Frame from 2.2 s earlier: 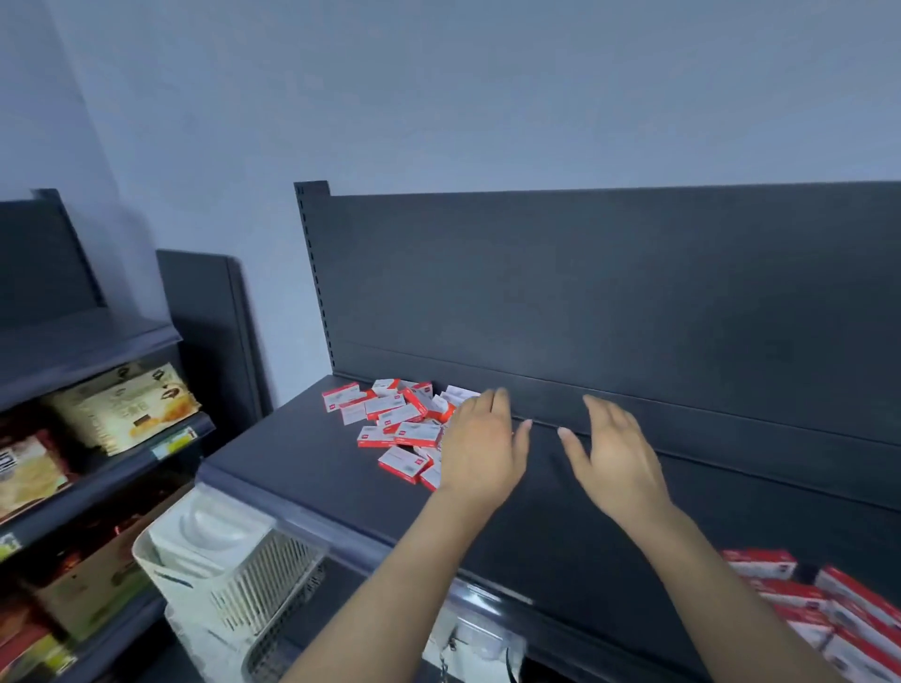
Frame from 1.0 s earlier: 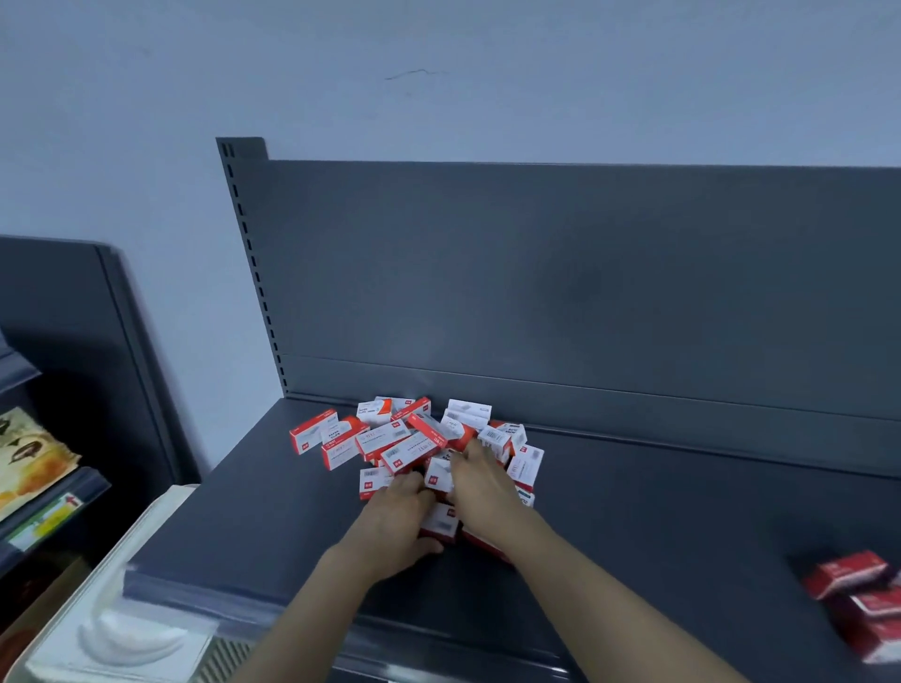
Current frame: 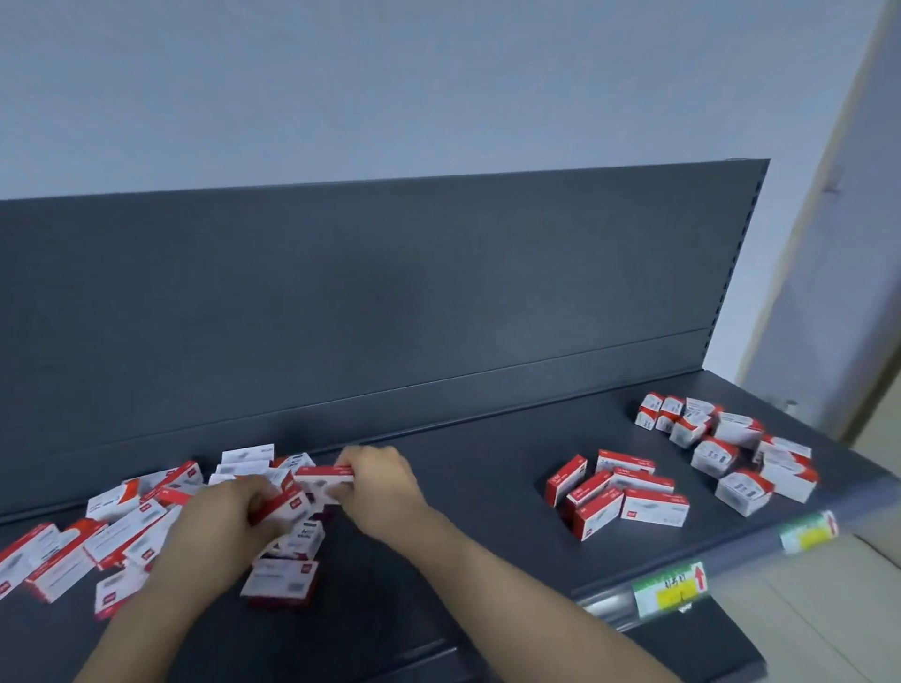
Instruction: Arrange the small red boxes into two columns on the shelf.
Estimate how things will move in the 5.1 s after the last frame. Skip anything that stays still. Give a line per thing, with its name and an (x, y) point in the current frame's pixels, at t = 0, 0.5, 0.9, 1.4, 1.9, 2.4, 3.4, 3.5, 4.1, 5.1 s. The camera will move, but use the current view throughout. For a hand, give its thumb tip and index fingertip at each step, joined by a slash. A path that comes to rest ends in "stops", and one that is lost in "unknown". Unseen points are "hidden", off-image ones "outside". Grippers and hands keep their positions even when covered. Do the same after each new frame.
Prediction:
flat red and white staple box: (282, 510) (573, 505) (646, 534) stops
flat red and white staple box: (324, 482) (613, 486) (679, 526) hidden hidden hidden hidden hidden (670, 523) (670, 523)
flat red and white staple box: (161, 532) (161, 532) (161, 532) (161, 532) (161, 532) (164, 531) (178, 541) (167, 533) (348, 420) (553, 455)
flat red and white staple box: (193, 496) (193, 496) (193, 496) (193, 496) (193, 496) (192, 496) (179, 497) (175, 492) (375, 396) (571, 443)
left hand: (293, 521)/(272, 524) (576, 511)/(571, 506) (644, 528)/(633, 523) (645, 478)/(615, 484) (401, 461)/(367, 431) (171, 525)/(123, 490) (186, 541)/(148, 492) (177, 538)/(141, 503) (368, 429)/(333, 416) (542, 431)/(542, 436)
right hand: (340, 479)/(344, 472) (614, 484)/(611, 474) (672, 534)/(656, 512) (641, 516)/(632, 496) (420, 473)/(413, 418) (173, 503)/(189, 479) (173, 513)/(174, 475) (165, 503)/(172, 467) (379, 399)/(383, 375) (574, 445)/(579, 437)

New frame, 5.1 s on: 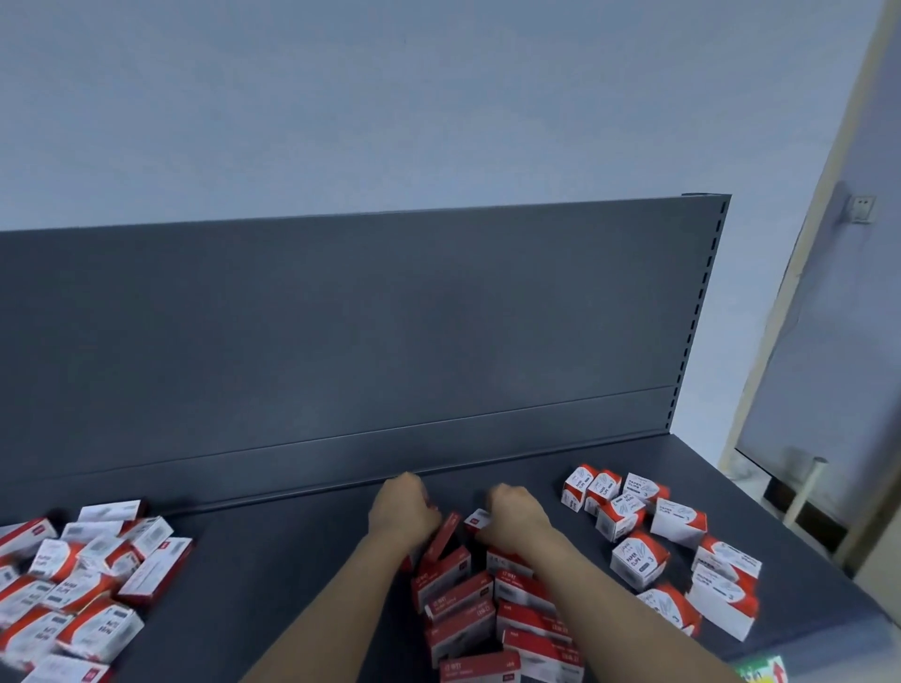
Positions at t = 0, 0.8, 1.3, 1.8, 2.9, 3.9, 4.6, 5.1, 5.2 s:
orange and white paper clip box: hidden (6, 582) (6, 582) (26, 588) outside (484, 458) (660, 537) (664, 541) (669, 550)
orange and white paper clip box: hidden (36, 584) (36, 584) (49, 576) (44, 564) (522, 467) (665, 510) (667, 517) hidden
left hand: (431, 509)/(425, 517) (338, 459)/(310, 411) (97, 548)/(59, 495) outside outside (501, 469)/(489, 443) (667, 547)/(639, 517) (664, 528)/(636, 505) (651, 497)/(621, 474)
right hand: (468, 529)/(482, 515) (359, 447)/(377, 400) (123, 543)/(151, 485) outside outside (523, 484)/(537, 446) (672, 522)/(680, 490) (663, 525)/(673, 498) (653, 502)/(664, 469)

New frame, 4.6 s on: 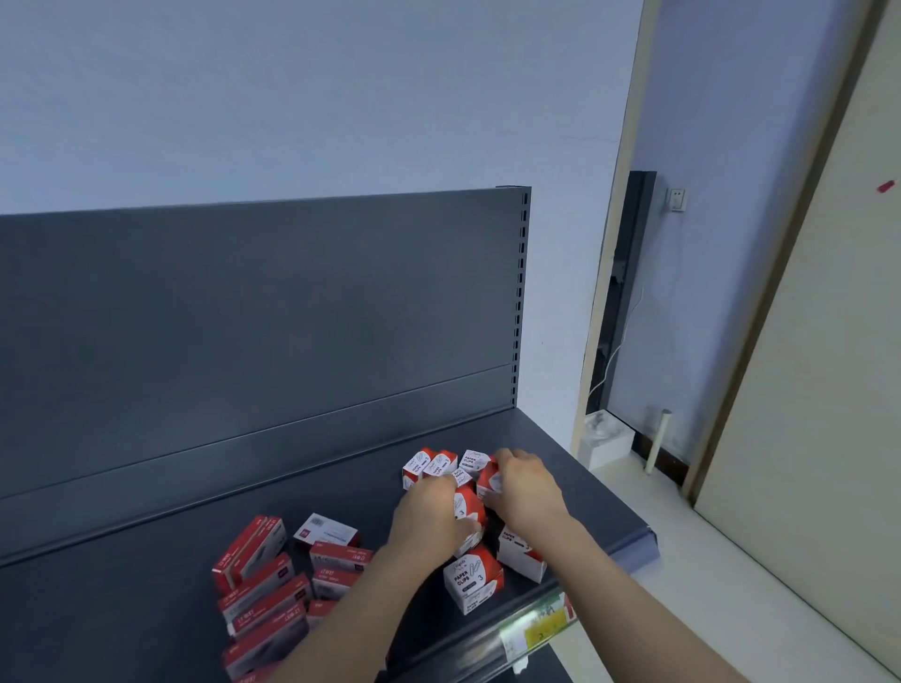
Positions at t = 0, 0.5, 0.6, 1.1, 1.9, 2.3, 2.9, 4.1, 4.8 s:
orange and white paper clip box: (490, 479) (491, 485) hidden hidden hidden hidden hidden (493, 499) (493, 499)
orange and white paper clip box: hidden hidden hidden outside outside outside outside (431, 436) (451, 467)
orange and white paper clip box: hidden hidden hidden outside outside outside outside (479, 431) (472, 453)
left hand: (478, 513)/(459, 490) (474, 496)/(455, 480) (458, 470)/(439, 453) (192, 503)/(173, 481) outside outside outside (448, 441)/(425, 421) (466, 478)/(438, 456)
right hand: (486, 489)/(496, 459) (478, 493)/(491, 467) (466, 474)/(480, 442) (217, 485)/(253, 420) outside outside outside (487, 430)/(485, 412) (476, 454)/(475, 438)

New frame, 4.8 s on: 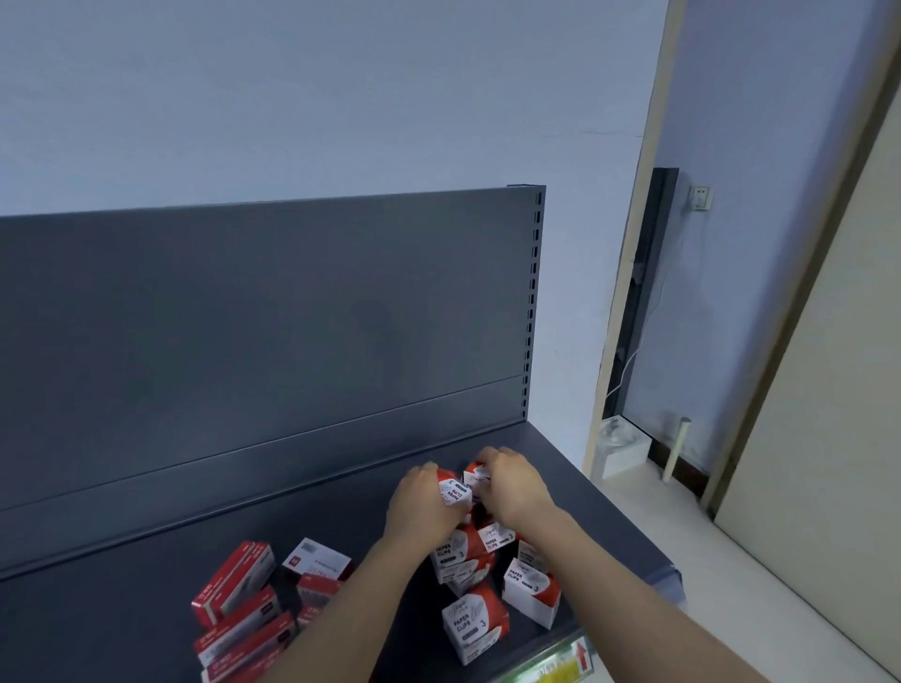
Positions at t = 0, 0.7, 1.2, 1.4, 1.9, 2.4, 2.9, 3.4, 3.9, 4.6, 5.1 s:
orange and white paper clip box: outside outside outside outside outside outside outside (258, 453) (446, 429) (451, 448) (454, 456)
orange and white paper clip box: outside outside outside outside outside outside outside (320, 485) (527, 456) (524, 494) (527, 494)
left hand: (469, 504)/(440, 478) (236, 479)/(189, 434) outside outside outside outside outside (278, 458)/(239, 452) (463, 430)/(420, 415) (463, 453)/(432, 436) (475, 456)/(447, 442)
right hand: (481, 478)/(480, 459) (261, 468)/(287, 422) outside outside outside outside outside (301, 495)/(337, 459) (519, 458)/(534, 432) (510, 479)/(518, 477) (523, 482)/(524, 472)

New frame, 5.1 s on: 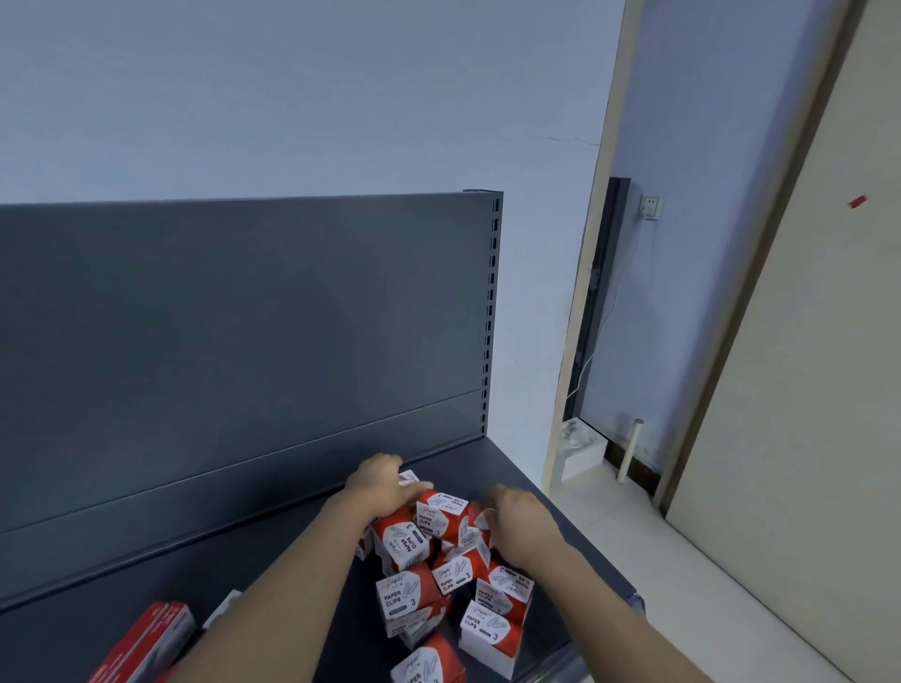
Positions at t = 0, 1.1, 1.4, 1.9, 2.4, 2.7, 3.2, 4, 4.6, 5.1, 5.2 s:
orange and white paper clip box: (408, 482) (357, 498) stops
flat red and white staple box: outside outside outside outside outside outside (171, 642) (187, 659) outside stops
left hand: (430, 481)/(400, 465) outside outside outside outside outside outside/(54, 631) outside/(101, 631) outside outside outside
right hand: (482, 509)/(483, 497) outside outside outside outside outside (162, 678)/(187, 621) (175, 659)/(209, 581) outside outside outside

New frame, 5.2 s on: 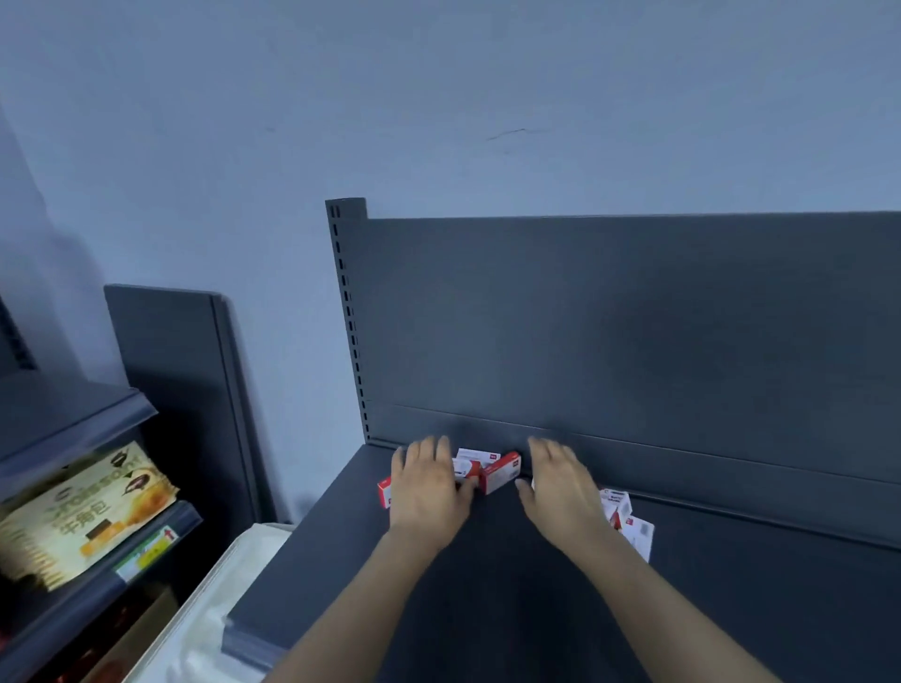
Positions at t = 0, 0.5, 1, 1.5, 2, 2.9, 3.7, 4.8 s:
flat red and white staple box: (417, 507) (426, 497) (440, 461) (629, 428) outside outside hidden hidden
flat red and white staple box: (500, 472) (485, 479) (481, 461) (683, 437) outside outside hidden hidden
left hand: (475, 468)/(447, 434) (438, 498)/(425, 480) (447, 458)/(434, 465) (633, 427)/(616, 422) outside outside (628, 468)/(591, 434) (448, 490)/(442, 476)
right hand: (521, 470)/(529, 432) (500, 478)/(486, 445) (506, 467)/(498, 453) (703, 449)/(700, 434) outside outside (670, 474)/(667, 430) (460, 466)/(460, 458)

